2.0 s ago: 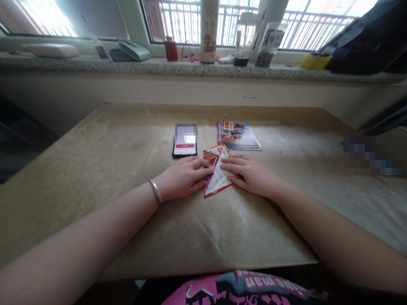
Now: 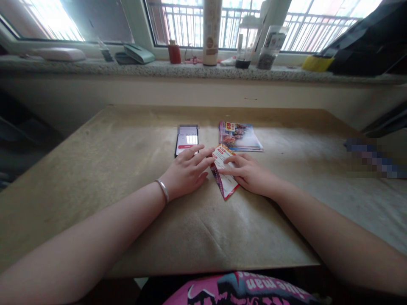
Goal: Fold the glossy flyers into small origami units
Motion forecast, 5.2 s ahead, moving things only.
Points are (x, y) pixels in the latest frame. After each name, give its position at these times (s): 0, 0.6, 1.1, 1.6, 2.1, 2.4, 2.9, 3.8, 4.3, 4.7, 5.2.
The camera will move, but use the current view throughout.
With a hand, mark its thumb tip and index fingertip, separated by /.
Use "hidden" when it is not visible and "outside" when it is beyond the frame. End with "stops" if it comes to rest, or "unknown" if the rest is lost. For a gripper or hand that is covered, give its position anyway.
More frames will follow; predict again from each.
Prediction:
glossy red-edged square flyer: (226, 171) (223, 170) (224, 171) (224, 172) (223, 170) (222, 170) (224, 160) (221, 164) (219, 169) stops
left hand: (206, 173)/(215, 162) (212, 183)/(218, 182) (206, 177)/(210, 170) (201, 173)/(203, 167) (199, 173)/(204, 166) (201, 173)/(205, 167) (203, 166)/(195, 170) (200, 175)/(194, 174) (198, 168)/(197, 171) (200, 172)/(203, 172) (211, 188)/(208, 188)
right hand: (232, 173)/(217, 173) (225, 195)/(220, 171) (241, 182)/(235, 172) (253, 172)/(242, 171) (251, 170)/(241, 168) (247, 171)/(244, 174) (243, 166)/(249, 172) (244, 169)/(250, 171) (243, 178)/(244, 179) (239, 181)/(237, 180) (239, 185)/(236, 184)

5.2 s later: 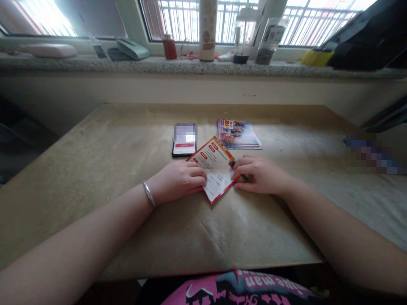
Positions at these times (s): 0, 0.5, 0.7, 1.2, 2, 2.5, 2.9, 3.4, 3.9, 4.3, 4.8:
glossy red-edged square flyer: (213, 168) (212, 163) (211, 162) (210, 157) (209, 159) (209, 160) (209, 160) (209, 160) stops
left hand: (207, 188)/(205, 188) (200, 183)/(200, 183) (201, 183)/(199, 183) (208, 176)/(208, 177) (203, 170)/(196, 174) (200, 169)/(194, 172) (200, 168)/(194, 171) (201, 167)/(195, 169) (199, 177)/(205, 171) stops
right hand: (236, 185)/(234, 183) (234, 185)/(227, 180) (231, 181)/(227, 182) (227, 178)/(224, 179) (227, 174)/(224, 173) (226, 173)/(220, 173) stops

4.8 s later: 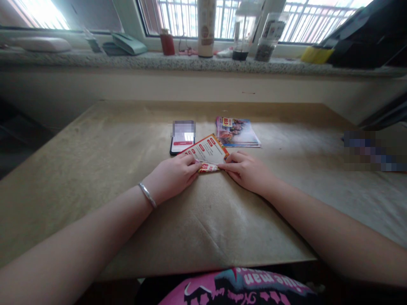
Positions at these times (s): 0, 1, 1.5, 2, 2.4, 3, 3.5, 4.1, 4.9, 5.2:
left hand: (200, 173)/(202, 169) (202, 174)/(202, 170) (202, 174)/(203, 168) (208, 178)/(209, 168) (210, 180)/(214, 167) stops
right hand: (226, 170)/(217, 168) (226, 169)/(216, 168) (226, 170)/(217, 168) (228, 169)/(220, 169) (231, 168)/(223, 169) (231, 170)/(223, 170) (232, 170)/(225, 172) (243, 171)/(235, 172) (249, 166)/(242, 169) (234, 171)/(226, 172)

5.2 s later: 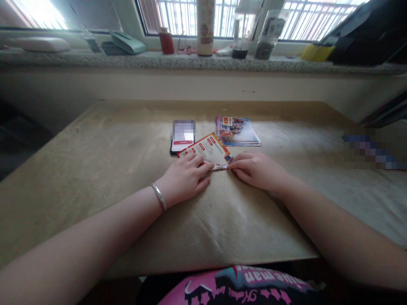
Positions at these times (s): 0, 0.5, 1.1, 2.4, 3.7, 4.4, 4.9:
left hand: (211, 179)/(214, 166) (210, 181)/(214, 167) (200, 184)/(214, 168) (184, 175)/(195, 180) (199, 172)/(198, 171) (212, 171)/(210, 175) (207, 168)/(202, 172)
right hand: (235, 170)/(226, 170) (227, 174)/(215, 173) (227, 175)/(210, 171) (227, 175)/(212, 172) (223, 173)/(220, 170) (220, 173)/(220, 175) (228, 170)/(227, 172)

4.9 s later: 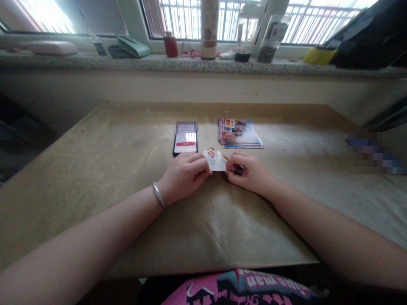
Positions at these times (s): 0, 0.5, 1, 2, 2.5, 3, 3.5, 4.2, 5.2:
glossy red-edged square flyer: (216, 160) (216, 159) (217, 158) (229, 174) (230, 171) (229, 163) (226, 164) (224, 162) (229, 165)
left hand: (210, 170)/(205, 174) (206, 168)/(201, 171) (205, 169)/(201, 173) (213, 183)/(218, 187) (208, 177)/(217, 173) (212, 191)/(223, 181) (209, 186)/(216, 175) (207, 174)/(205, 172) (208, 180)/(213, 178)
right hand: (231, 173)/(230, 175) (239, 169)/(238, 171) (249, 167)/(250, 170) (237, 162)/(232, 152) (241, 156)/(239, 157) (241, 162)/(237, 160) (240, 166)/(235, 162) (234, 190)/(228, 174) (235, 176)/(233, 179)

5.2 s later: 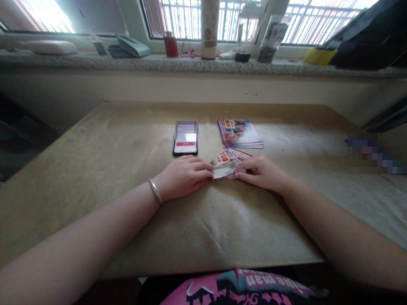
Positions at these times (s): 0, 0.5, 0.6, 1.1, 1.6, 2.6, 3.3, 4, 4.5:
glossy red-edged square flyer: (228, 164) (231, 166) (231, 166) (236, 164) (239, 164) (234, 165) stops
left hand: (207, 179)/(213, 177) (206, 172)/(215, 167) (206, 173)/(216, 168) (211, 184)/(223, 173) (211, 183)/(223, 177) (210, 181)/(215, 177) stops
right hand: (235, 176)/(232, 178) (235, 166)/(239, 170) (234, 166)/(239, 168) (243, 166)/(246, 167) (223, 172)/(226, 170) (227, 169)/(231, 171) (225, 167)/(230, 168) (222, 169)/(228, 172) (222, 169)/(228, 172)

